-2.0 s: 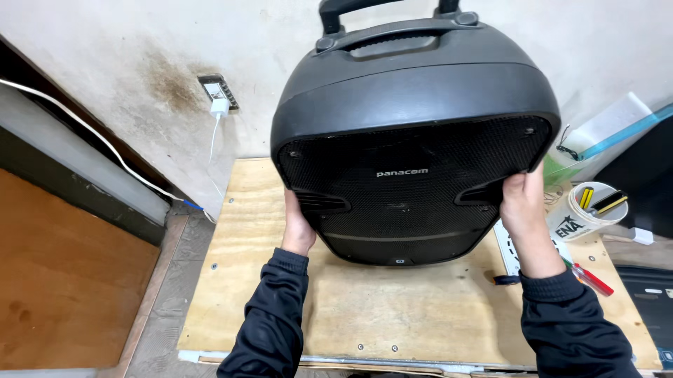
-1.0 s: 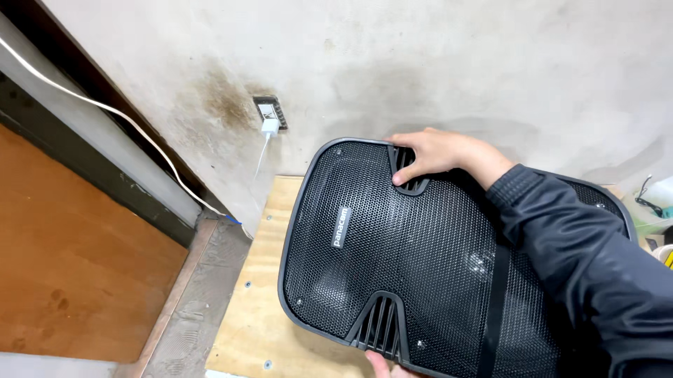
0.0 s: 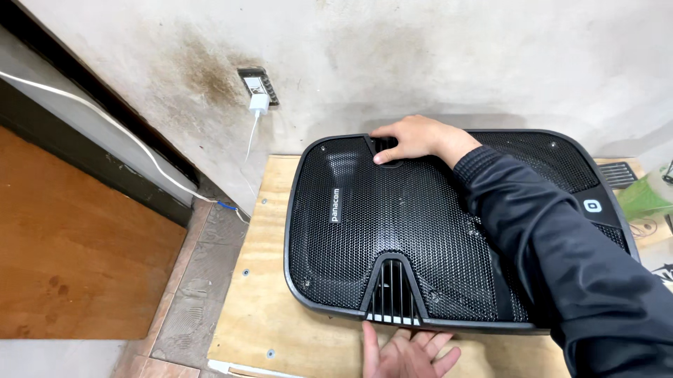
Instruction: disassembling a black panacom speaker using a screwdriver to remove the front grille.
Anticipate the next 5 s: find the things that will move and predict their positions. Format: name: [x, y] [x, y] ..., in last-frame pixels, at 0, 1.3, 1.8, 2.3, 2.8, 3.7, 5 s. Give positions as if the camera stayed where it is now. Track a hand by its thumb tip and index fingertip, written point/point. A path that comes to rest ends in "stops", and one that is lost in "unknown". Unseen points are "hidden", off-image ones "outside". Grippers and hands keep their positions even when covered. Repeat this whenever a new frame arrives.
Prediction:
black panacom speaker: [447, 231] [429, 225] [438, 230] [435, 227] [416, 221] [426, 220] [439, 221]
red-handled screwdriver: outside outside outside outside outside [662, 323] outside
left hand: [365, 320]/[420, 311] [291, 257]/[283, 229] [300, 275]/[281, 236] [292, 270]/[278, 236] [285, 275]/[278, 241] [286, 270]/[275, 236] [290, 268]/[278, 234]
right hand: [376, 162]/[370, 135] [606, 297]/[613, 264] [635, 314]/[622, 277] [650, 322]/[622, 274] outside outside outside

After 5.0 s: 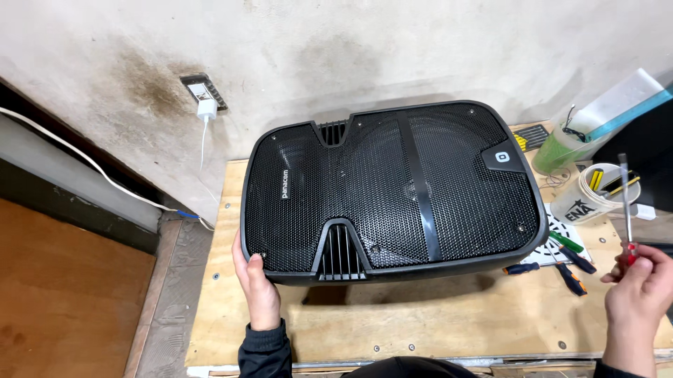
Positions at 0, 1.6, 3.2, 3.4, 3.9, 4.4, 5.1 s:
black panacom speaker: [392, 193] [416, 218] [407, 225] stops
red-handled screwdriver: [629, 236] [612, 241] [566, 215] [518, 202] [419, 224] [411, 228] [403, 244]
left hand: [256, 254]/[242, 226] [262, 281]/[250, 248] [385, 253]/[389, 230] [395, 260]/[402, 241] [398, 274]/[399, 269] [399, 273]/[399, 271] [400, 274]/[406, 269]
right hand: [638, 255]/[636, 249] [573, 238]/[583, 243] [603, 201]/[602, 173] [570, 161]/[560, 142] [421, 176]/[426, 173] [405, 190]/[413, 184] [408, 235]/[402, 210]

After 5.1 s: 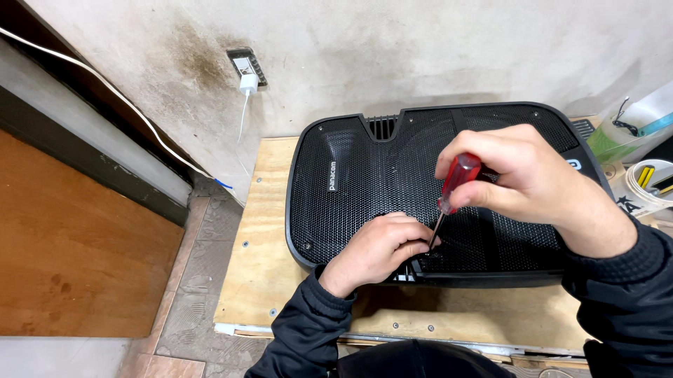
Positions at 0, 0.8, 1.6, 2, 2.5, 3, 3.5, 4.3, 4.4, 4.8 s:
red-handled screwdriver: [449, 196] [455, 211] [460, 205] [455, 214] [455, 205] [453, 214] [454, 202] [453, 212] [450, 214] [455, 207]
right hand: [450, 196]/[443, 176] [443, 213]/[462, 197] [443, 209]/[473, 184] [449, 210]/[455, 184] [452, 201]/[461, 172] [468, 203]/[445, 177] [444, 212]/[450, 163] [462, 213]/[440, 179] [456, 215]/[436, 182] [445, 208]/[442, 171]

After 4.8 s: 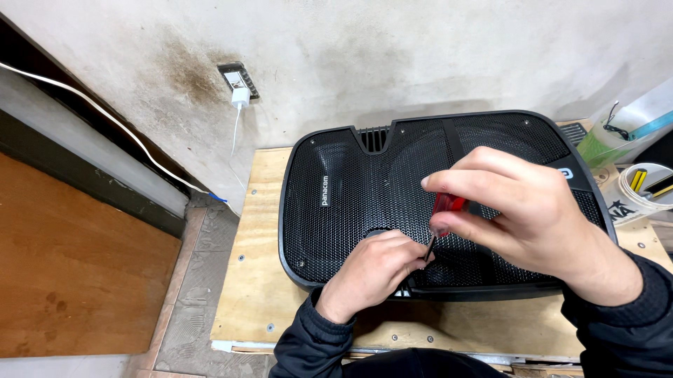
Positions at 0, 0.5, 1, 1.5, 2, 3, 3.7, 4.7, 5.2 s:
right hand: [432, 222]/[426, 185] [451, 217]/[419, 197] [425, 228]/[424, 177] [431, 216]/[420, 167] [435, 238]/[423, 187] [439, 242]/[422, 195] [444, 237]/[432, 175] [438, 238]/[428, 179] [427, 236]/[435, 185]

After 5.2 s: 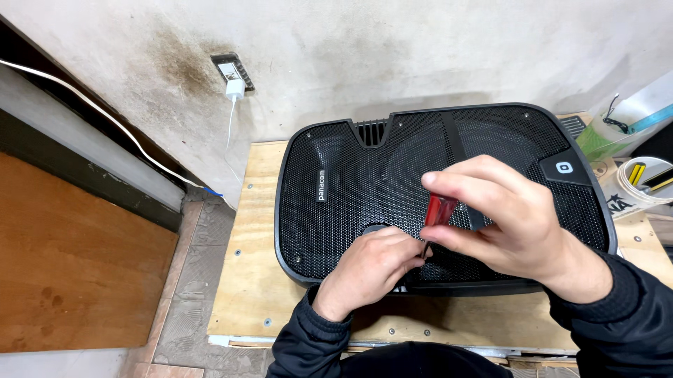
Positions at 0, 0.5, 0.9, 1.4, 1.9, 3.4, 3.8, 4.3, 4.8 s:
right hand: [425, 233]/[433, 181] [434, 229]/[431, 173] [432, 233]/[438, 182] [434, 225]/[423, 174] [427, 225]/[425, 168] [445, 216]/[427, 179] [445, 218]/[415, 182] [427, 221]/[421, 166] [437, 221]/[428, 184]

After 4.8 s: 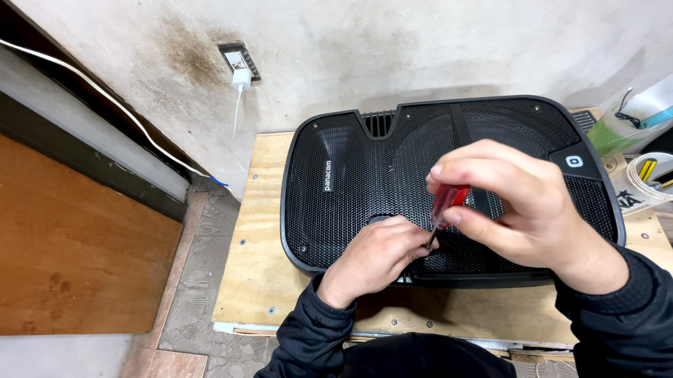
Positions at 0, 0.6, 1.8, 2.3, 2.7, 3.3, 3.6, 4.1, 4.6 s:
right hand: [448, 212]/[440, 175] [451, 198]/[440, 170] [449, 225]/[443, 179] [437, 215]/[443, 170] [449, 206]/[432, 173] [438, 212]/[451, 140] [443, 209]/[432, 165] [434, 204]/[438, 159] [443, 214]/[431, 177]

